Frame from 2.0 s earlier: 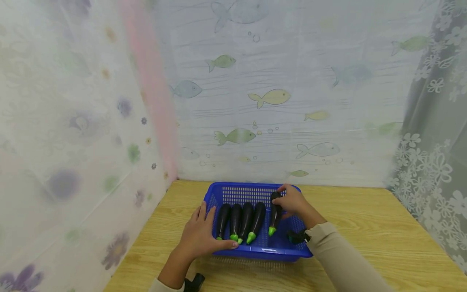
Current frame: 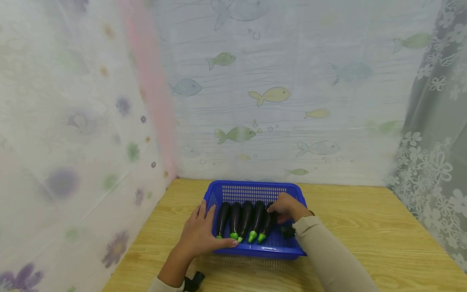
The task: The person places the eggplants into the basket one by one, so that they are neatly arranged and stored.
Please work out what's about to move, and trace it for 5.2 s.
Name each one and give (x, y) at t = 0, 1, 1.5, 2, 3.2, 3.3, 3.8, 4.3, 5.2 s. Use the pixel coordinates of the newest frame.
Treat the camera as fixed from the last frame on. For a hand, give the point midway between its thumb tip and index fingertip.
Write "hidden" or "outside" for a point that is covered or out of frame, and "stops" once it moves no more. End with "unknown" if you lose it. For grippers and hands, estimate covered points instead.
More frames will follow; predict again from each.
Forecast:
dark purple eggplant with green stem: (317, 235) (317, 235) (317, 235) (317, 235) (317, 235) (317, 235) (318, 234) (319, 232) (321, 220)
right hand: (269, 208) (269, 202) (273, 194) (293, 191) (311, 213) (310, 213) (310, 217) (313, 215) (315, 200)

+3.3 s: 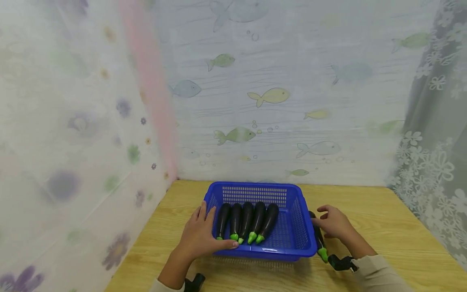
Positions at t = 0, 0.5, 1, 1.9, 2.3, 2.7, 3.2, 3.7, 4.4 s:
dark purple eggplant with green stem: (318, 235) (318, 235) (320, 233) (321, 221) (322, 211) (318, 205) (311, 199) (299, 200) (285, 205)
right hand: (311, 214) (311, 217) (314, 216) (315, 201) (314, 192) (313, 185) (307, 181) (297, 183) (284, 188)

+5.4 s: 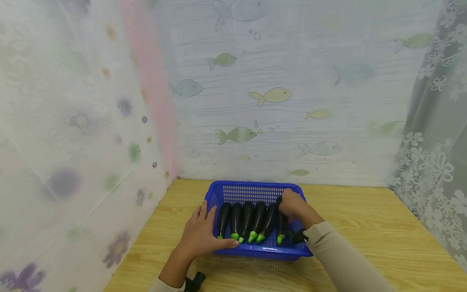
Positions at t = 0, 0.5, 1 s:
right hand: (283, 199) (281, 202) (273, 210)

